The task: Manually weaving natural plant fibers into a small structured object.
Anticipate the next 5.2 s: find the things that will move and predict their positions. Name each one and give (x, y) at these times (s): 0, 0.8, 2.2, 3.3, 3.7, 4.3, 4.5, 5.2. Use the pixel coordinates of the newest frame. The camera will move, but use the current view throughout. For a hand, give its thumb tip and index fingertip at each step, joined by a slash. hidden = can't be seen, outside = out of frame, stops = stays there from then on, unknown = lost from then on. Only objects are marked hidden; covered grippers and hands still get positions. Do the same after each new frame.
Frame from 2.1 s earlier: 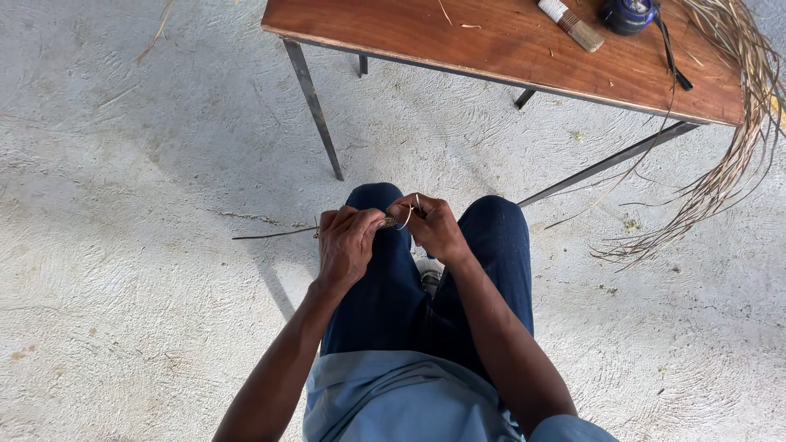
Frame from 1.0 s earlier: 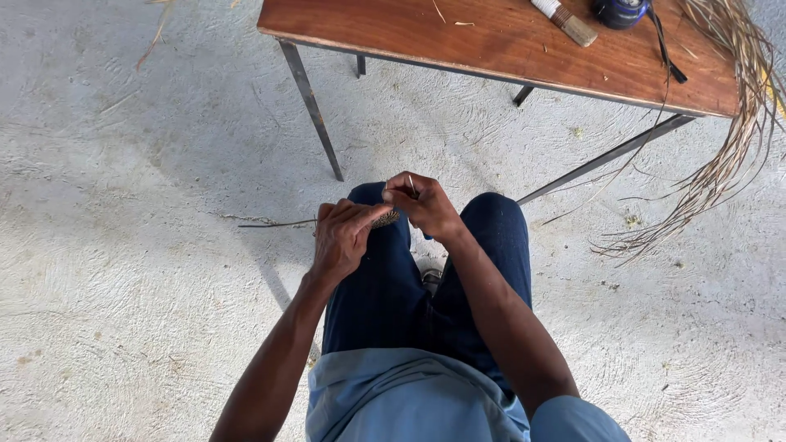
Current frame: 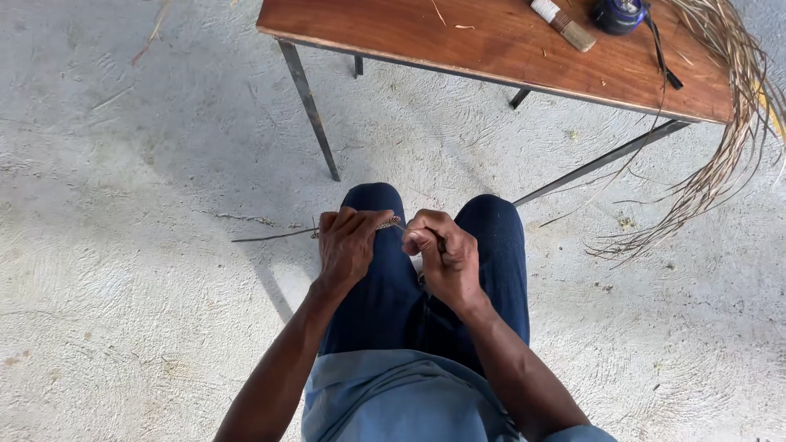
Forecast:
oval woven fiber piece: (388, 222) (393, 222) (386, 222) (370, 236) (383, 229) (389, 225) stops
small blue-handled awl: (440, 243) hidden hidden hidden (423, 237) (427, 223) (428, 217) (427, 208)
left hand: (379, 223)/(388, 211) (385, 223)/(390, 215) (384, 219)/(385, 214) (384, 246)/(357, 252) (375, 230)/(379, 223) (382, 223)/(383, 221) (382, 227)/(388, 220) (382, 231)/(394, 218)
right hand: (415, 230)/(413, 227) (407, 202)/(405, 199) (394, 226)/(393, 218) (396, 245)/(395, 234) (398, 231)/(395, 223) (402, 222)/(403, 218) (404, 211)/(407, 208) (402, 198)/(402, 191)

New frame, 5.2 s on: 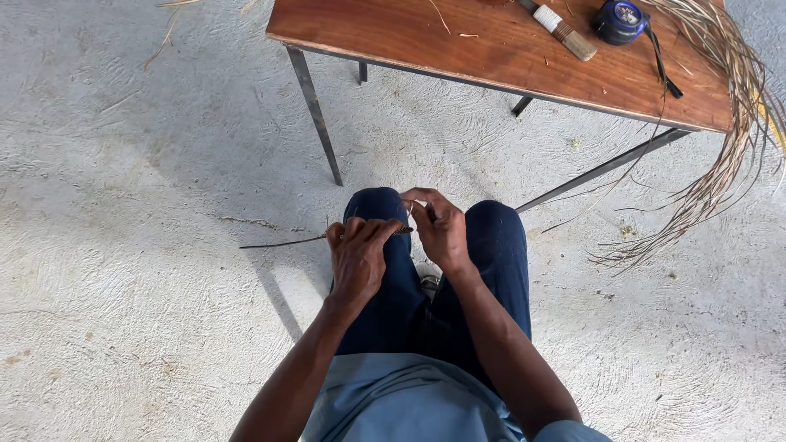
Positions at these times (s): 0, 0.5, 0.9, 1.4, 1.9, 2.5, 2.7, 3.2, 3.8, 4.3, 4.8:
oval woven fiber piece: (398, 231) (397, 230) (397, 230) (396, 230) (390, 227) (392, 232) (392, 236) (376, 235) (392, 229) stops
small blue-handled awl: (431, 214) (436, 217) (434, 219) (427, 223) hidden hidden hidden hidden (429, 233) (432, 225) (435, 219)
left hand: (386, 236)/(398, 223) (387, 232)/(390, 226) (387, 232)/(391, 225) (388, 235)/(391, 225) (386, 225)/(387, 218) (384, 236)/(384, 230) (384, 241)/(386, 233) (387, 248)/(379, 247) (387, 235)/(387, 227) stops
right hand: (406, 203)/(406, 196) (415, 206)/(415, 200) (411, 211)/(411, 204) (407, 217)/(406, 199) (400, 228)/(397, 222) (410, 253)/(411, 238) (404, 239)/(406, 227) (403, 237)/(403, 231) (407, 223)/(407, 222) (407, 206)/(407, 198) (413, 211)/(408, 207)

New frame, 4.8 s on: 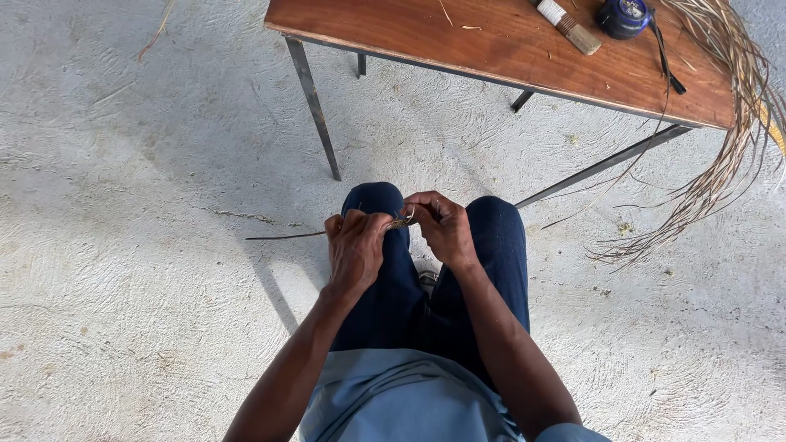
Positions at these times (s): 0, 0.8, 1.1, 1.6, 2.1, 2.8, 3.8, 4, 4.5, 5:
left hand: (389, 223)/(389, 220) (392, 230)/(392, 224) (391, 230)/(391, 224) (391, 240)/(390, 233) (391, 240)/(389, 232) (384, 239)/(381, 230) (388, 222)/(387, 214) stops
right hand: (411, 206)/(407, 202) (410, 213)/(407, 210) (405, 216)/(403, 215) (403, 226)/(403, 229) (403, 229)/(403, 231) (401, 237)/(403, 230) (400, 233)/(397, 225) (401, 250)/(397, 242) (402, 239)/(402, 233) (406, 201)/(404, 192)

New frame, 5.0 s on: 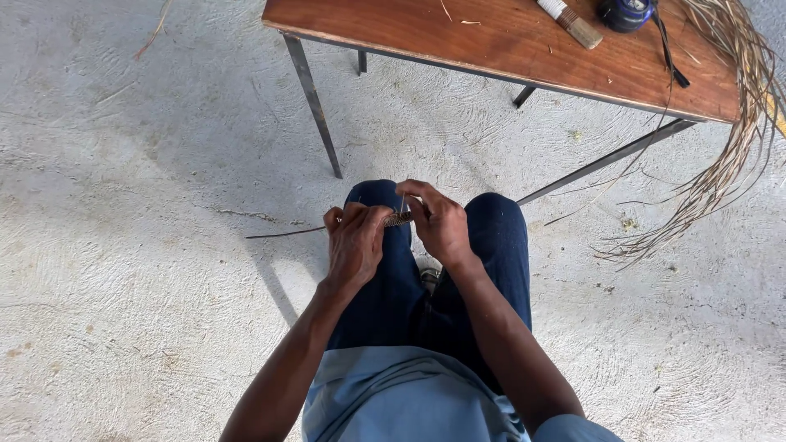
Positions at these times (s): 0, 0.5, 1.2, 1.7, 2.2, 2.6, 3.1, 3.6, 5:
right hand: (406, 198)/(404, 188) (408, 203)/(406, 195) (404, 208)/(400, 211) (400, 213)/(399, 213) (398, 223)/(398, 213) (396, 230)/(401, 217) (404, 209)/(409, 206) (403, 207)/(397, 196) (402, 214)/(402, 216)

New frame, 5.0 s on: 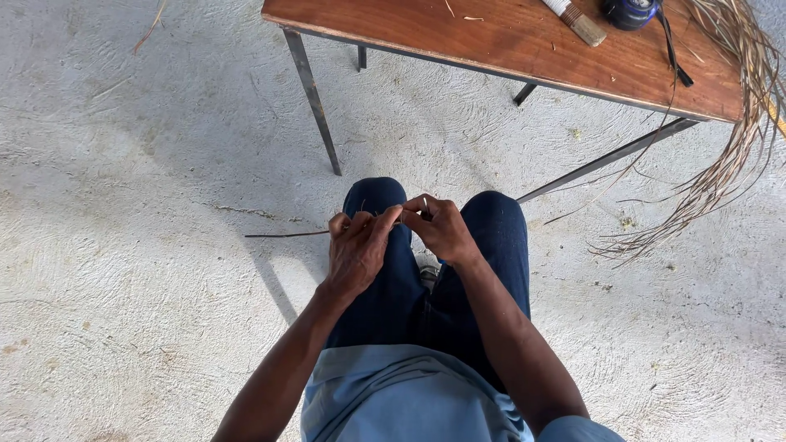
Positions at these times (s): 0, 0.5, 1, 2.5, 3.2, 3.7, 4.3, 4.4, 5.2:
oval woven fiber piece: (395, 221) (396, 218) (396, 219) (390, 217) (375, 216) (385, 220) (394, 221) (394, 221) (386, 208)
small blue-handled awl: (425, 211) (427, 213) (423, 214) hidden hidden hidden (416, 207) (415, 208) (409, 314)
left hand: (387, 227)/(397, 205) (387, 223)/(390, 201) (387, 224)/(394, 201) (389, 211)/(387, 212) (389, 213)/(381, 209) (379, 216)/(373, 211) (389, 220)/(386, 214) (387, 220)/(382, 218) (379, 204)/(373, 201)
right hand: (403, 213)/(403, 214) (401, 217)/(395, 210) (398, 212)/(395, 208) (398, 216)/(399, 212) (397, 207)/(394, 202) (388, 213)/(393, 206) (394, 208)/(396, 206) (393, 213)/(396, 211) (399, 331)/(400, 317)

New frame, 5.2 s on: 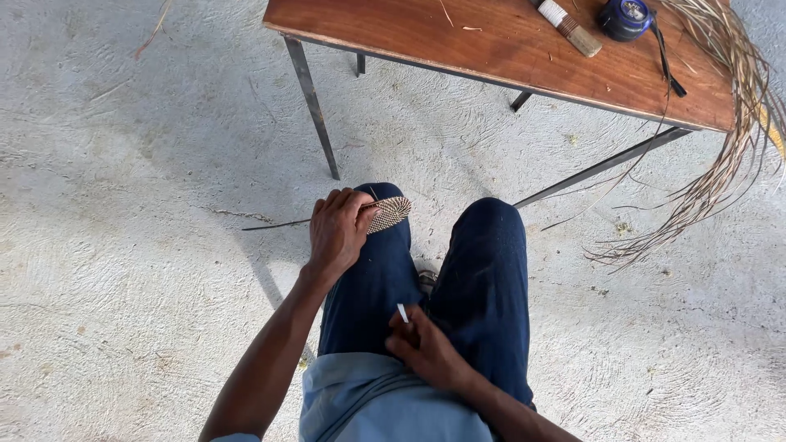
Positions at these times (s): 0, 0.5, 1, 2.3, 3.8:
oval woven fiber piece: (383, 214) (389, 210) (391, 213) (450, 319) (434, 326)
small blue-handled awl: (405, 319) (398, 232) (398, 240) (447, 315) (458, 303)
knife with white-taped wooden handle: (562, 22) (562, 22) (562, 22) (542, 15) (757, 21)
left hand: (375, 210)/(369, 206) (382, 213)/(376, 206) (387, 218)/(380, 215) (450, 301)/(453, 301) (381, 37)/(379, 33)
right hand: (395, 336)/(396, 322) (394, 237)/(393, 220) (388, 243)/(393, 226) (537, 32)/(540, 1) (736, 19)/(732, 11)

